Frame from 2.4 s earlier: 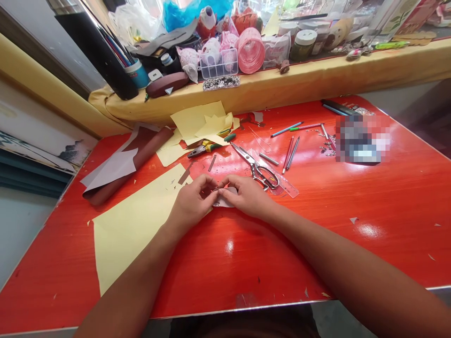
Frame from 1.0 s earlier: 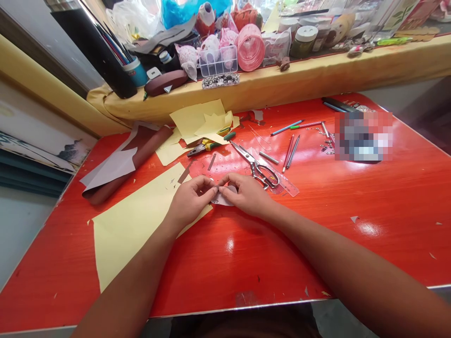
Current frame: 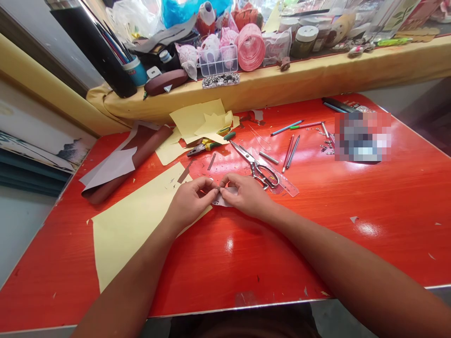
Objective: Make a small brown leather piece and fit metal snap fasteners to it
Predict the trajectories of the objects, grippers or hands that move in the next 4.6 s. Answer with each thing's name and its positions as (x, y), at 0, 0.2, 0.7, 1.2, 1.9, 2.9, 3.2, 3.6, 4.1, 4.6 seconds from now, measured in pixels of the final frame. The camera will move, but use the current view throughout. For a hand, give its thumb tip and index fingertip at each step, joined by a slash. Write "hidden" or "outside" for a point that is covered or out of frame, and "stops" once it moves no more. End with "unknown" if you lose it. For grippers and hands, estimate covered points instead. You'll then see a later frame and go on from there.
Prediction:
small brown leather piece with pale backing: (223, 199) (222, 199) (225, 198) (223, 207) (226, 203) (233, 204) (228, 197) stops
left hand: (219, 190)/(218, 192) (220, 190)/(218, 191) (213, 189)/(215, 189) (210, 199)/(214, 209) (212, 197)/(220, 209) (219, 201)/(227, 208) (215, 195)/(223, 201) (213, 195)/(225, 203) (214, 193)/(223, 202) (216, 193)/(225, 200)
right hand: (222, 191)/(220, 190) (222, 191)/(220, 190) (219, 191)/(219, 191) (232, 162)/(227, 181) (217, 182)/(224, 192) (213, 189)/(219, 198) (218, 183)/(223, 193) (216, 189)/(220, 197) (219, 186)/(221, 196) (218, 185)/(226, 198)

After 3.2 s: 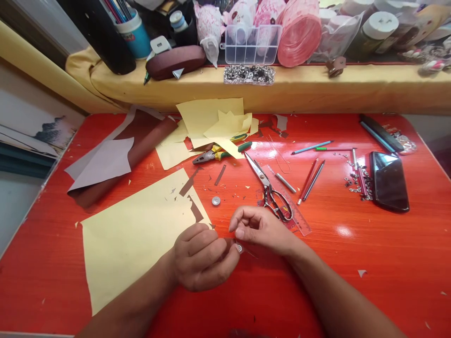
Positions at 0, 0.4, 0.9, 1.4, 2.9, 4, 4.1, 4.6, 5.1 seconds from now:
small brown leather piece with pale backing: (241, 249) (244, 254) (243, 250) (245, 250) (244, 248) (244, 247) (244, 247) (243, 245) (238, 229)
left hand: (226, 242)/(235, 252) (224, 243)/(236, 254) (225, 241)/(235, 251) (229, 242)/(237, 251) (227, 238)/(235, 246) (228, 238)/(236, 244) (227, 238)/(235, 244) (227, 238)/(233, 244) (223, 221)/(222, 222)
right hand: (233, 234)/(233, 232) (229, 240)/(230, 238) (233, 238)/(231, 240) (233, 237)/(236, 241) (231, 233)/(235, 237) (231, 233)/(235, 236) (231, 232)/(234, 235) (229, 226)/(233, 229) (240, 219)/(237, 219)

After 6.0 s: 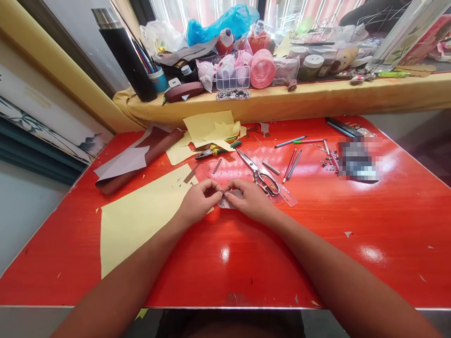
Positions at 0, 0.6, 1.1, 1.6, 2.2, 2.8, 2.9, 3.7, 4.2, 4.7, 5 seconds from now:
right hand: (227, 195)/(225, 195) (226, 194)/(225, 196) (224, 196)/(224, 195) (224, 198)/(223, 196) (225, 197)/(224, 197) (228, 195)/(227, 197) (228, 196)/(228, 198) (224, 198)/(225, 197) (237, 184)/(239, 187) (323, 159)/(322, 161) (326, 161)/(327, 163)

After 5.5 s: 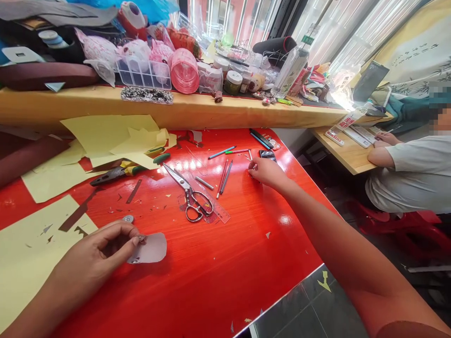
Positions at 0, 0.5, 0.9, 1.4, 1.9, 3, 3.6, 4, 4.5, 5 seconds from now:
right hand: (252, 171)/(251, 171) (252, 171)/(252, 171) (251, 171)/(252, 171) (253, 171)/(253, 172) (256, 172)/(254, 172) (245, 172)/(244, 173) (238, 201)/(237, 203) (239, 193)/(239, 194) (234, 191)/(232, 193) (232, 193)/(230, 193)

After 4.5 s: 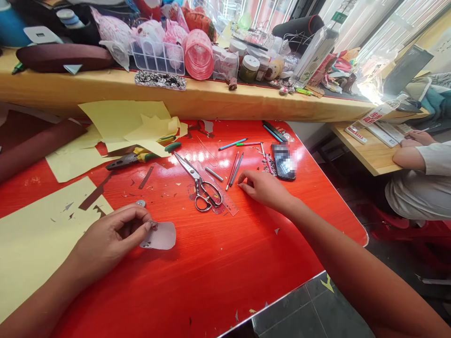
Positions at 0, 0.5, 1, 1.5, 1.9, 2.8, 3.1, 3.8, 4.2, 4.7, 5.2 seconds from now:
small metal snap fastener part: (239, 185) (237, 187) (237, 187) (238, 192) (238, 197) (153, 226) (155, 225) (158, 224) (158, 226) stops
right hand: (244, 185)/(241, 186) (242, 186)/(239, 186) (242, 186)/(240, 188) (244, 192)/(244, 194) (242, 198)/(245, 200) (157, 228)/(160, 227) (158, 226)/(163, 228) (160, 227)/(164, 225) (161, 228)/(165, 230) stops

